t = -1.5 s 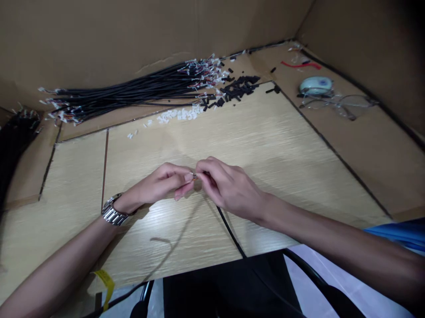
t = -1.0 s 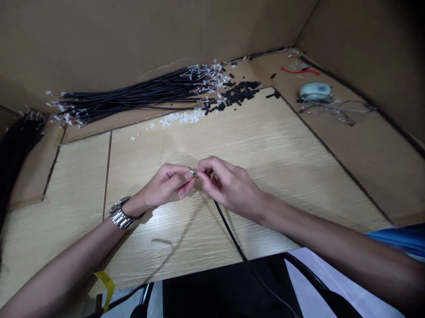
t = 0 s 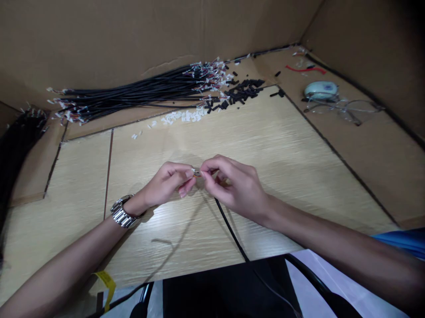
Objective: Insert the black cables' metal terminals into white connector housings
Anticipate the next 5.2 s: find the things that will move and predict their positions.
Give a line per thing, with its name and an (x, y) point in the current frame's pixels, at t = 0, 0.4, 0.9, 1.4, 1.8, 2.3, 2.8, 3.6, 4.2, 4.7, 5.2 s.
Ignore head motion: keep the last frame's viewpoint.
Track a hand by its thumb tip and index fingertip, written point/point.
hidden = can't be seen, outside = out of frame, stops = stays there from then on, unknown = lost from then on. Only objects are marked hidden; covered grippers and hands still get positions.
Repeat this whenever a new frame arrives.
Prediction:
white connector housing: (193, 170) (193, 172) (194, 172) (196, 175) (196, 177) (185, 161) (187, 163) (192, 168) (193, 169) (193, 169) (193, 174)
left hand: (196, 170)/(187, 193) (196, 172)/(183, 194) (196, 172)/(183, 193) (198, 175)/(185, 196) (200, 176)/(188, 197) (189, 163)/(178, 181) (190, 164)/(180, 183) (194, 168)/(189, 189) (194, 170)/(182, 190) (195, 170)/(182, 189) (193, 174)/(178, 187)
right hand: (205, 176)/(203, 177) (206, 177)/(203, 179) (206, 177)/(202, 178) (203, 179)/(201, 181) (204, 178)/(201, 180) (201, 174)/(194, 161) (199, 166)/(200, 168) (201, 170)/(204, 172) (203, 171)/(204, 173) (204, 171)/(204, 173) (203, 175)/(198, 178)

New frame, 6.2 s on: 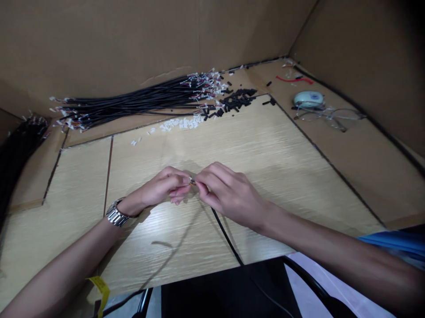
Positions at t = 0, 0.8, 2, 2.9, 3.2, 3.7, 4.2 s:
black cable: (241, 263) (239, 264) (231, 254) (219, 252) outside hidden hidden
white connector housing: (191, 180) (192, 181) (187, 177) (182, 162) (182, 188) hidden hidden
left hand: (189, 182)/(176, 194) (192, 180)/(176, 193) (193, 183)/(185, 198) (184, 168)/(177, 186) (192, 203)/(204, 211) unknown
right hand: (201, 183)/(197, 185) (199, 182)/(195, 186) (199, 189)/(206, 199) (187, 199)/(211, 205) (186, 236)/(222, 253) unknown

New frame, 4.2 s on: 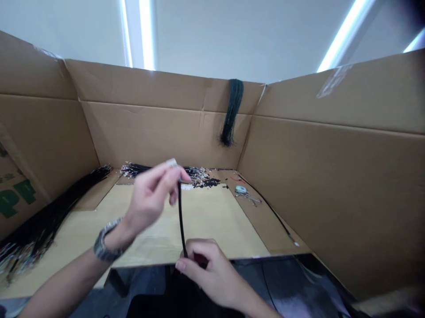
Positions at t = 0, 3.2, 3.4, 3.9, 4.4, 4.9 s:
black cable: hidden (88, 176) (110, 189) (143, 203) (176, 202) (175, 201)
left hand: (178, 169)/(187, 181) (101, 169)/(97, 166) (134, 169)/(130, 171) (158, 174)/(158, 176) (184, 163)/(192, 167) (184, 165)/(192, 166)
right hand: (175, 264)/(195, 272) (169, 257)/(164, 264) (109, 215)/(110, 211) (136, 224)/(135, 233) unknown

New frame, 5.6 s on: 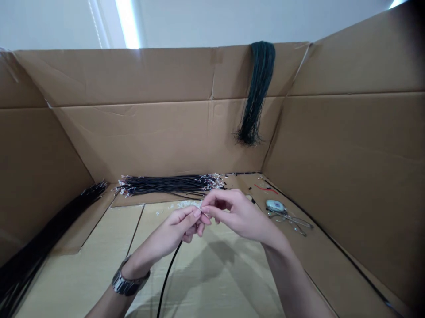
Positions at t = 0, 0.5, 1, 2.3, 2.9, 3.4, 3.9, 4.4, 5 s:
black cable: (167, 276) (163, 278) (160, 280) (144, 292) (146, 293) (145, 294) (145, 296) (145, 297) (153, 288)
short black tubing sleeve: hidden hidden hidden (195, 215) (194, 212) (192, 213) (192, 217) (190, 224) (191, 215)
left hand: (201, 209)/(205, 225) (199, 202)/(198, 209) (197, 203)/(199, 213) (189, 210)/(188, 228) (190, 216)/(195, 225) (188, 215)/(193, 225) (191, 220)/(188, 242) (191, 226)/(192, 241) (190, 212)/(186, 205)
right hand: (202, 208)/(203, 216) (210, 195)/(212, 195) (208, 205)/(209, 199) (198, 218)/(185, 215) (199, 213)/(186, 211) (197, 218)/(193, 217) (200, 219)/(192, 219) (199, 227)/(189, 230) (193, 217)/(190, 223)

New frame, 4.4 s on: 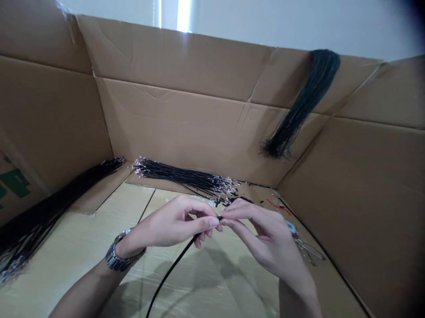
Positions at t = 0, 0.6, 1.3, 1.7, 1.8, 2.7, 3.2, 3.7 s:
black cable: (169, 272) (175, 266) (188, 218) (190, 218) (191, 217) (190, 221) (194, 221) (167, 262)
left hand: (221, 220)/(217, 235) (222, 207)/(214, 199) (216, 215)/(215, 230) (216, 213)/(218, 225) (217, 212)/(218, 224) (215, 218)/(214, 233) (220, 219)/(221, 224) (225, 219)/(216, 231)
right hand: (226, 224)/(221, 223) (220, 213)/(216, 217) (226, 213)/(223, 213) (223, 206)/(225, 219) (223, 205)/(225, 219) (224, 215)/(223, 224) (228, 210)/(229, 222) (226, 207)/(226, 221)

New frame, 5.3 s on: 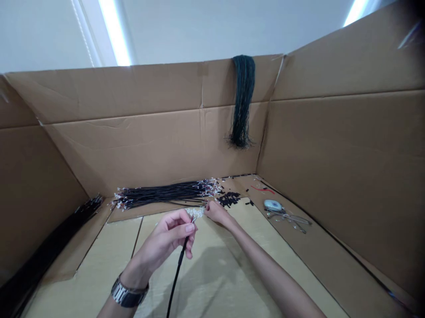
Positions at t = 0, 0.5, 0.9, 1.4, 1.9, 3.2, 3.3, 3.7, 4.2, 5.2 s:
black cable: (175, 283) (166, 281) (178, 290) (168, 290) (165, 296) (167, 301) (168, 301) (173, 300) (173, 302) (165, 304)
short black tubing sleeve: (185, 242) (176, 243) (187, 261) (173, 261) (170, 271) hidden hidden hidden hidden hidden
short black tubing sleeve: hidden (206, 213) (211, 232) (207, 225) (195, 236) (195, 240) (195, 241) (197, 242) (208, 245) (194, 244)
left hand: (195, 226)/(187, 231) (185, 224)/(177, 233) (195, 240)/(197, 249) (184, 236)/(181, 245) (181, 238)/(183, 249) (192, 244)/(192, 257) (192, 246)/(192, 261) (189, 248)/(193, 262) (193, 245)/(197, 262) (187, 244)/(189, 257)

